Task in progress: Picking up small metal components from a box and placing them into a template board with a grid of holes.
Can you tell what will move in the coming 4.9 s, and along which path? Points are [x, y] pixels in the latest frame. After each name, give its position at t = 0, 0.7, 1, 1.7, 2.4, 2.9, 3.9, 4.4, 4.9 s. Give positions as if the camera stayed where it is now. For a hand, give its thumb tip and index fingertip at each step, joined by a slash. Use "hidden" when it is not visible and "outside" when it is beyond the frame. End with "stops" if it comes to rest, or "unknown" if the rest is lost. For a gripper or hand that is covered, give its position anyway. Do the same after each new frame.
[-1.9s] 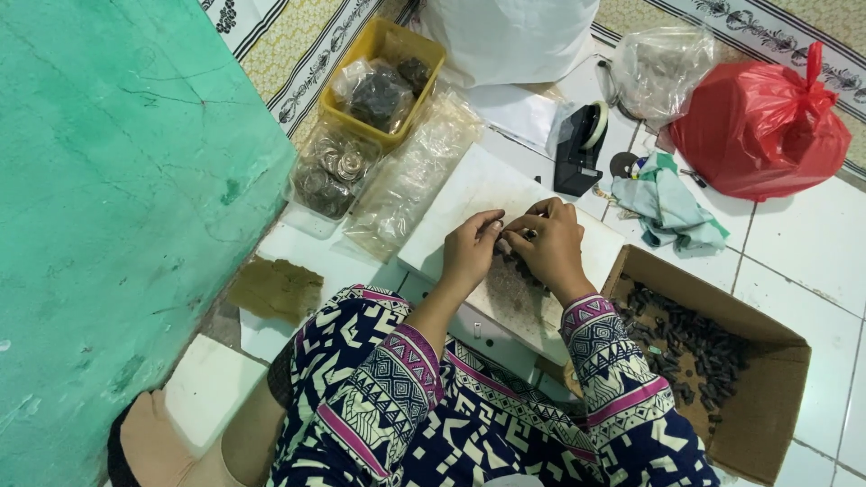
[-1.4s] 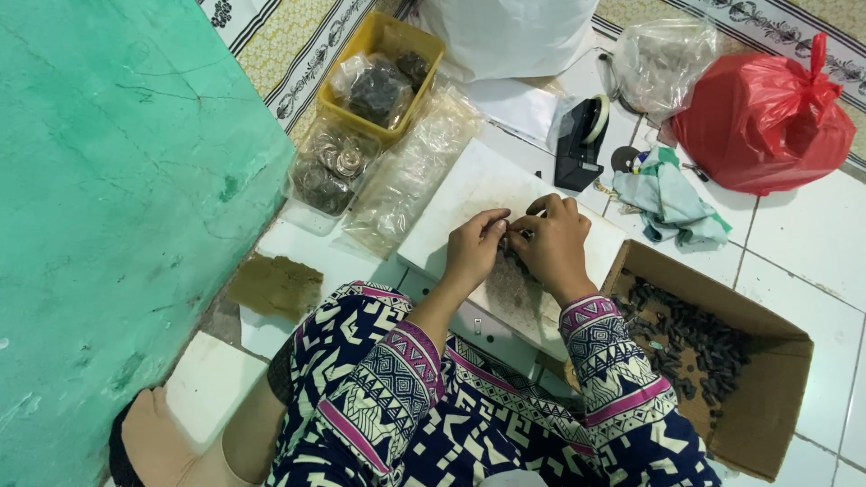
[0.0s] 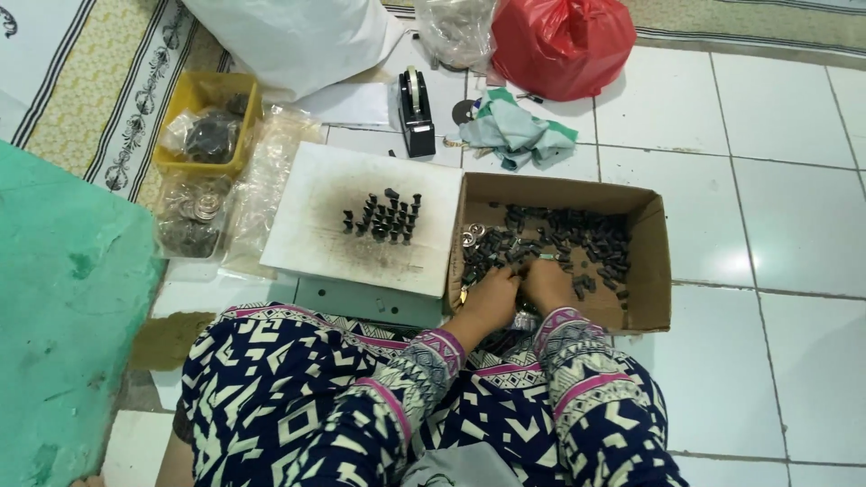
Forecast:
small dark metal component: hidden hidden [509, 265] [442, 302] [443, 303] [434, 279] [362, 192] [360, 191] [353, 200]
left hand: [509, 298]/[515, 282] [507, 284]/[515, 277] [493, 277]/[498, 271] [427, 316]/[424, 307] [425, 312]/[424, 298] [416, 292]/[415, 279] [312, 183]/[318, 169] [313, 180]/[322, 168] [393, 222]/[391, 202]
right hand: [529, 277]/[527, 279] [521, 284]/[526, 275] [504, 284]/[511, 264] [436, 310]/[437, 304] [440, 307]/[442, 304] [431, 284]/[427, 280] [350, 184]/[353, 183] [351, 183]/[351, 180] [478, 221]/[481, 214]

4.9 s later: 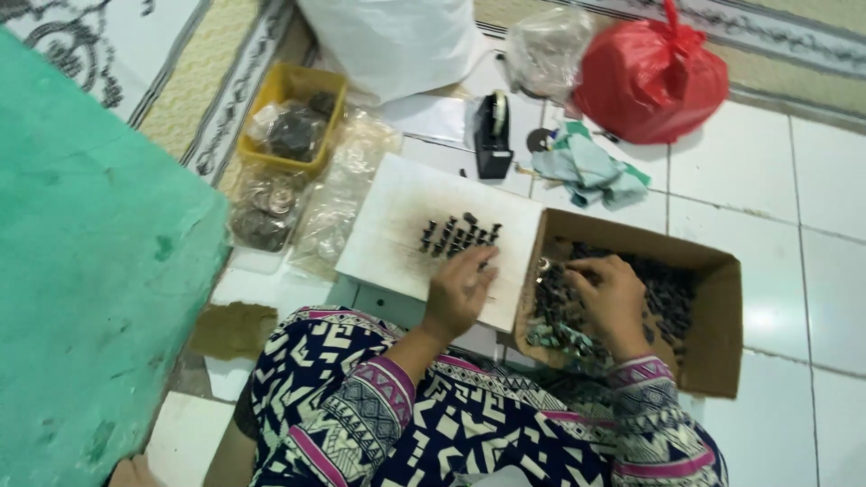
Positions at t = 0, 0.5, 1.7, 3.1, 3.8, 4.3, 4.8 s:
small dark metal component: hidden hidden hidden [521, 365] [518, 360] [502, 340] [469, 257]
left hand: [496, 271]/[497, 251] [577, 350]/[588, 343] [561, 338]/[560, 331] [516, 378]/[512, 360] [510, 372]/[510, 357] [496, 347]/[497, 337] [473, 270]/[463, 248]
right hand: [570, 277]/[572, 269] [595, 341]/[592, 337] [568, 322]/[570, 320] [522, 369]/[521, 365] [523, 362]/[523, 362] [510, 346]/[508, 338] [475, 258]/[479, 254]

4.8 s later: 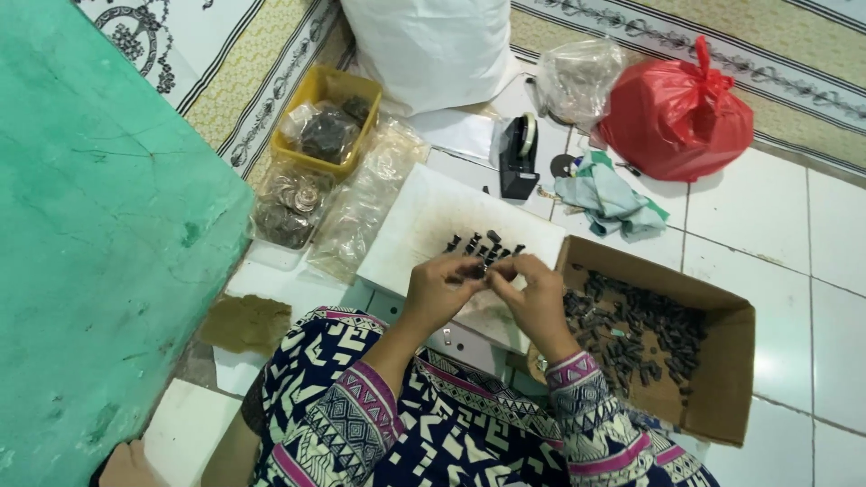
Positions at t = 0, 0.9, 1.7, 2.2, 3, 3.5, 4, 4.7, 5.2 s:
small dark metal component: [484, 272] [467, 229] [464, 243] stops
small dark metal component: hidden hidden hidden hidden [575, 366] [545, 387] [535, 380] [525, 389] [523, 345]
left hand: [487, 284]/[479, 262] [453, 233]/[453, 212] [573, 358]/[581, 351] [551, 371]/[548, 372] [567, 373]/[567, 368] [535, 395]/[539, 384] [525, 382]/[533, 371] [517, 393]/[521, 386] [512, 348]/[515, 335]
right hand: [490, 273]/[494, 270] [479, 229]/[478, 227] [618, 382]/[616, 371] [575, 364]/[572, 367] [578, 371]/[578, 364] [549, 390]/[548, 383] [547, 384]/[547, 378] [530, 396]/[532, 396] [532, 354]/[529, 345]

